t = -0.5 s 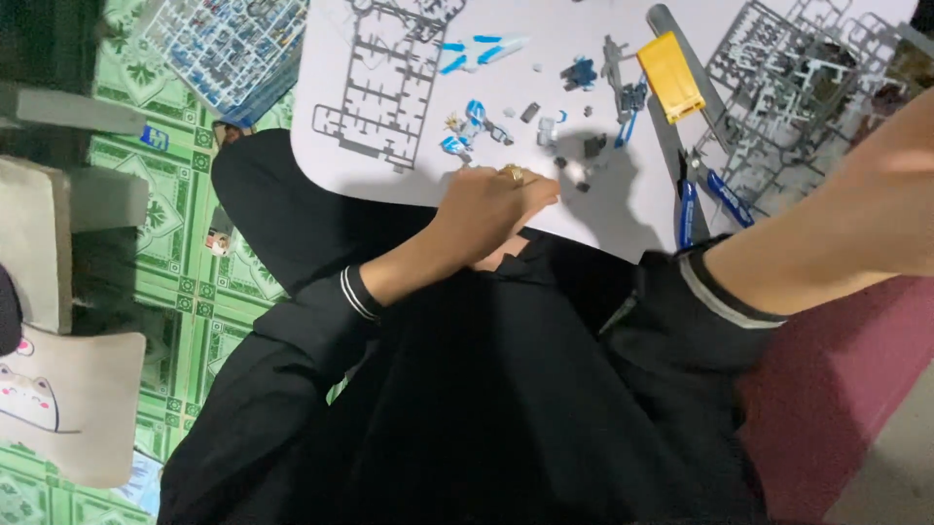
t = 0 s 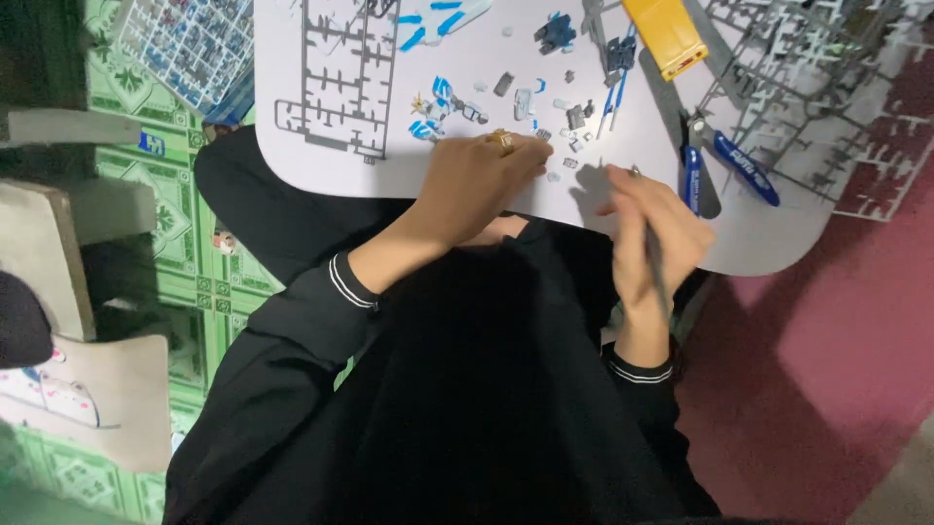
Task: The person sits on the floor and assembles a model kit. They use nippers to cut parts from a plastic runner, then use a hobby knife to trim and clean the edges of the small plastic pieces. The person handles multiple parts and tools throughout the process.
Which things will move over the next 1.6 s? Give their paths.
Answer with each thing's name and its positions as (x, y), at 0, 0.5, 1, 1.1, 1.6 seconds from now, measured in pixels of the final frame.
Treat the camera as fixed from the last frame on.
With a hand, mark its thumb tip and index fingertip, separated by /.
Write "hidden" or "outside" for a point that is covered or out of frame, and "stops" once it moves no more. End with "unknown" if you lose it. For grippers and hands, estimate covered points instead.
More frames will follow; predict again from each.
hobby knife with dark handle: (654, 255) (598, 239) (593, 238) (590, 237) (586, 273)
small dark gray plastic part: (571, 163) (565, 168) (565, 245) (562, 245) (540, 270)
left hand: (541, 163)/(539, 153) (461, 206)/(462, 188) (493, 242)/(493, 219) (487, 239)/(484, 212) (502, 249)/(505, 232)
right hand: (626, 189)/(617, 174) (579, 173)/(574, 165) (573, 238)/(579, 219) (569, 239)/(575, 218) (550, 269)/(556, 245)

